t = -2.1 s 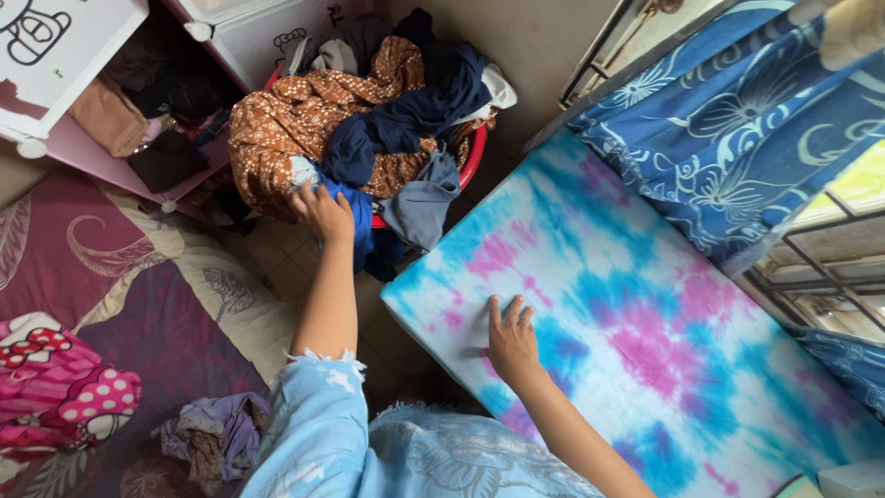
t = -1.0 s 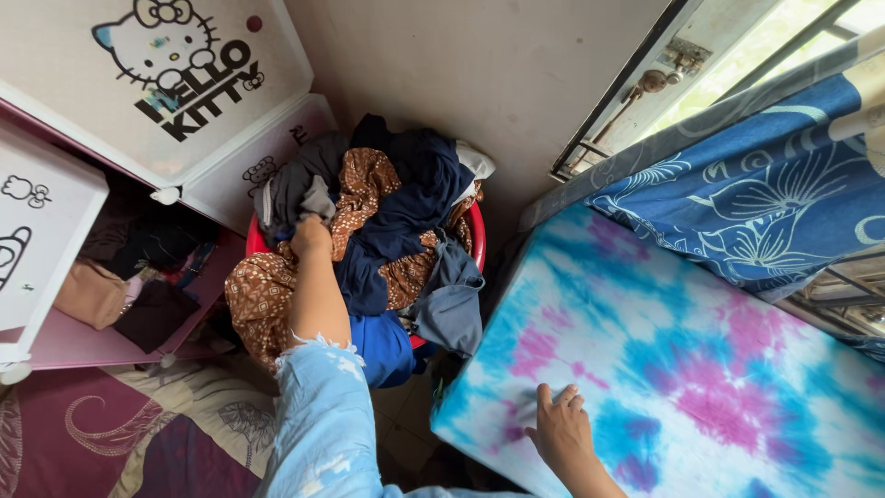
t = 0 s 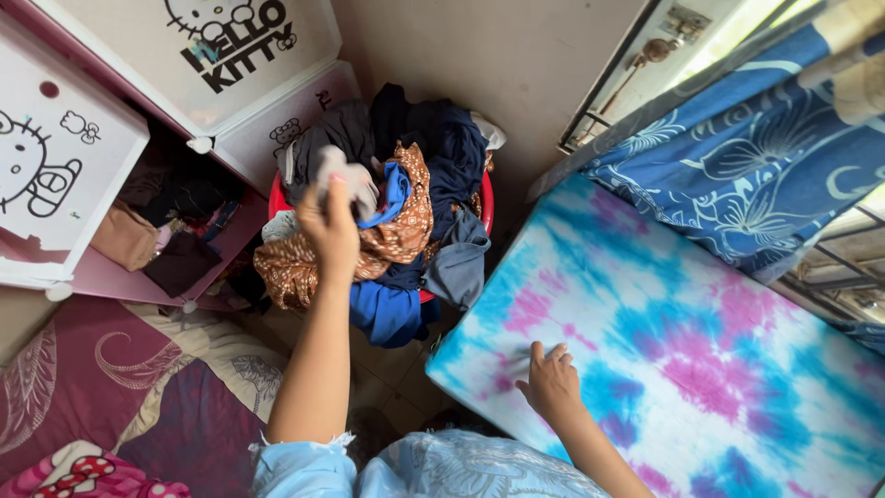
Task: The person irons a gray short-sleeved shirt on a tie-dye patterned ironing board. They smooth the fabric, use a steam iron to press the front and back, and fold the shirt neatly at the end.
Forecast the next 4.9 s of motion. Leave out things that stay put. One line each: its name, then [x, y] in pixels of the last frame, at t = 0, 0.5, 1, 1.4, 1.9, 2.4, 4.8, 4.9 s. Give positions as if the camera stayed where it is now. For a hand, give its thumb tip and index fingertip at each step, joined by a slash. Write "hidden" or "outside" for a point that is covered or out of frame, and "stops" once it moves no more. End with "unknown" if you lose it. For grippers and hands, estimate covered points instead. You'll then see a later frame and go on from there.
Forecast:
gray short-sleeved shirt: [348, 180] [604, 265] [739, 373] [819, 487] [790, 469] outside outside outside
left hand: [338, 180]/[357, 186] [600, 243]/[606, 148] unknown
right hand: [519, 385]/[541, 352] [521, 379]/[586, 305] outside outside [678, 432]/[676, 425] outside unknown

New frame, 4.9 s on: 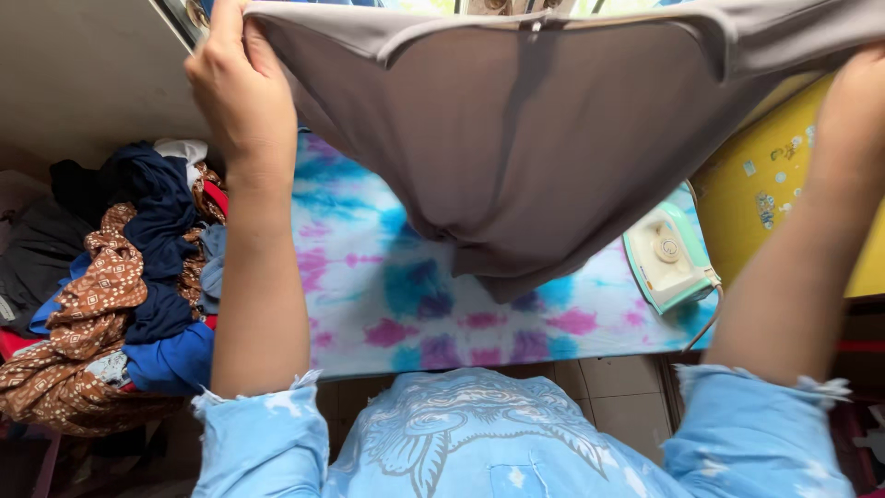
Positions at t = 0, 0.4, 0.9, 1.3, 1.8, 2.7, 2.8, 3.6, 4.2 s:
gray short-sleeved shirt: [519, 138] [527, 155] [455, 270] [466, 287] [449, 289] [459, 260] [460, 265] [447, 263] [448, 260]
left hand: [244, 12]/outside [280, 93]/[249, 66] [287, 121]/[276, 108] [326, 161]/[320, 160] [326, 143]/[319, 156] [324, 159]/[318, 162] [335, 187]/[328, 189] [328, 227]/[310, 223] [335, 280]/[318, 287]
right hand: outside [675, 64]/[665, 65] [774, 27]/[755, 26] [602, 168]/[603, 163] [536, 149]/[544, 153] [581, 157]/[591, 157] [578, 181]/[585, 180] [564, 215]/[571, 213] [564, 238]/[574, 233]

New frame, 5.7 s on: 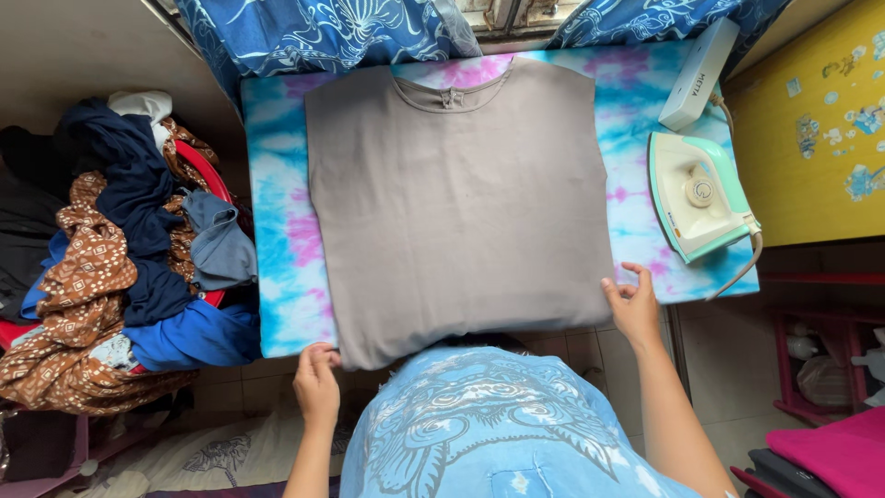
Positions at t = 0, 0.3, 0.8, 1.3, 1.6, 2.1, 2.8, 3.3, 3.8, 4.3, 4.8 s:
mint green and cream iron: [700, 194] [700, 194] [692, 193] [588, 216] [568, 191] [568, 184] [551, 154] [530, 213] [513, 226] [500, 204] [446, 158]
left hand: [329, 351]/[328, 348] [336, 352]/[326, 343] [402, 296]/[402, 273] [448, 199]/[429, 165] [431, 195]/[400, 151] [411, 181]/[375, 137] [409, 183]/[372, 141] [392, 187]/[353, 145] [387, 185]/[348, 145] [370, 178]/[340, 152] [360, 182]/[335, 154]
right hand: [603, 285]/[624, 269] [600, 314]/[621, 301] [711, 199]/[743, 162] [620, 198]/[643, 152] [590, 166]/[611, 126] [585, 143]/[608, 101] [565, 122]/[583, 77] [543, 187]/[557, 142] [523, 203]/[531, 157] [505, 186]/[507, 140] [440, 140]/[428, 94]

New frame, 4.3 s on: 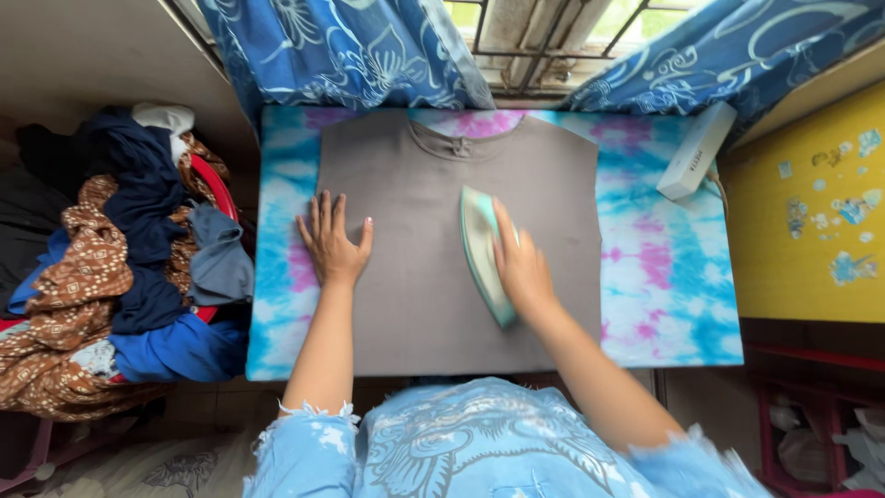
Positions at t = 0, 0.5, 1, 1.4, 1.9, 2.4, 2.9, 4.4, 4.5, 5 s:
mint green and cream iron: [489, 255] [442, 207] [408, 176] [396, 212] [389, 284] [380, 297] [363, 322] [474, 275] [486, 235] [495, 288]
left hand: [369, 222]/[343, 196] [359, 225]/[338, 197] [348, 226]/[329, 198] [318, 241]/[307, 222] [322, 313]/[309, 320] [306, 329]/[303, 334] [320, 378]/[303, 377] [393, 293]/[372, 257] stops
right hand: [494, 244]/[498, 203] [437, 196]/[430, 155] [402, 156]/[392, 116] [388, 194]/[370, 154] [379, 280]/[354, 246] [367, 302]/[340, 271] [355, 333]/[319, 307] [486, 275]/[478, 235] [494, 232]/[497, 190] [501, 290]/[517, 246]

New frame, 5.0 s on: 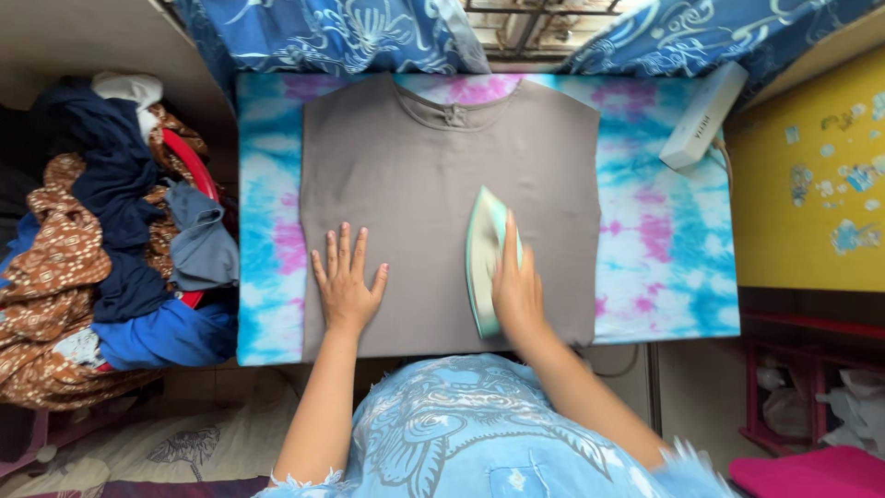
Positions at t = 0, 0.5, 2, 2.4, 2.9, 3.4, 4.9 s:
gray short-sleeved shirt: [448, 221] [448, 221] [448, 221] [448, 221] [448, 221] [453, 229] [466, 244]
mint green and cream iron: [491, 261] [519, 287] [563, 222] [629, 268] [670, 226] [691, 224] [691, 224]
left hand: [385, 269]/[363, 231] [384, 267]/[363, 231] [378, 266]/[342, 229] [361, 250]/[333, 219] [337, 116]/[323, 89] [319, 99]/[318, 94] [274, 134]/[270, 124]
right hand: [497, 264]/[514, 218] [523, 285]/[541, 239] [577, 222]/[596, 173] [649, 268]/[668, 225] [645, 187]/[665, 138] [580, 113]/[577, 100] [668, 148]/[670, 149]

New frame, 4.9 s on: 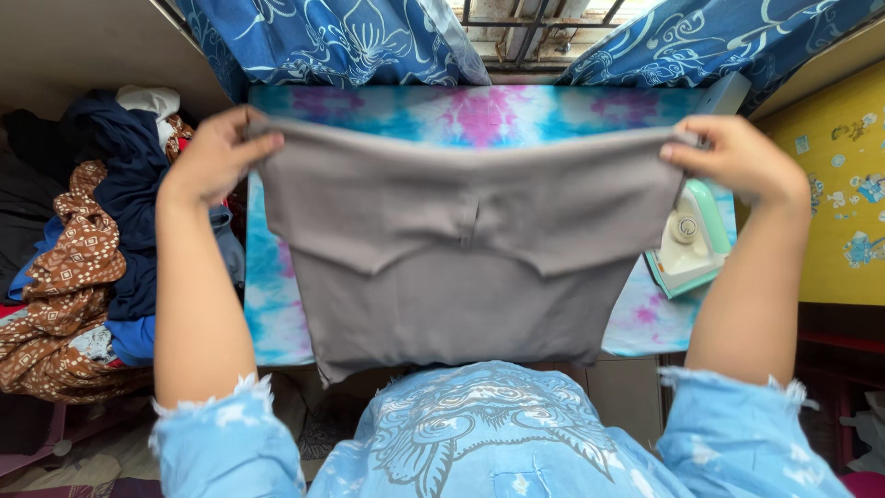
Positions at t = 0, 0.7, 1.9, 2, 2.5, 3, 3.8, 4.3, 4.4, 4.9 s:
gray short-sleeved shirt: [463, 249] [461, 220] [452, 214] stops
mint green and cream iron: [687, 238] [687, 238] [490, 259] [487, 237] [497, 243] [527, 233] [565, 252] [568, 258] [572, 266] [546, 269]
left hand: [280, 140]/[277, 132] [319, 75]/[307, 70] [425, 330]/[434, 319] [412, 290]/[417, 274] [377, 255]/[352, 221] [374, 254]/[349, 221] [378, 256]/[353, 222] [381, 257]/[353, 221] [389, 264]/[374, 228] [466, 343]/[470, 331]
right hand: [662, 156]/[665, 158] [595, 92]/[606, 78] [494, 246]/[506, 203] [489, 226]/[502, 183] [499, 232]/[519, 194] [530, 215]/[553, 181] [576, 234]/[604, 203] [580, 245]/[607, 213] [580, 258]/[608, 225] [554, 255]/[561, 216]

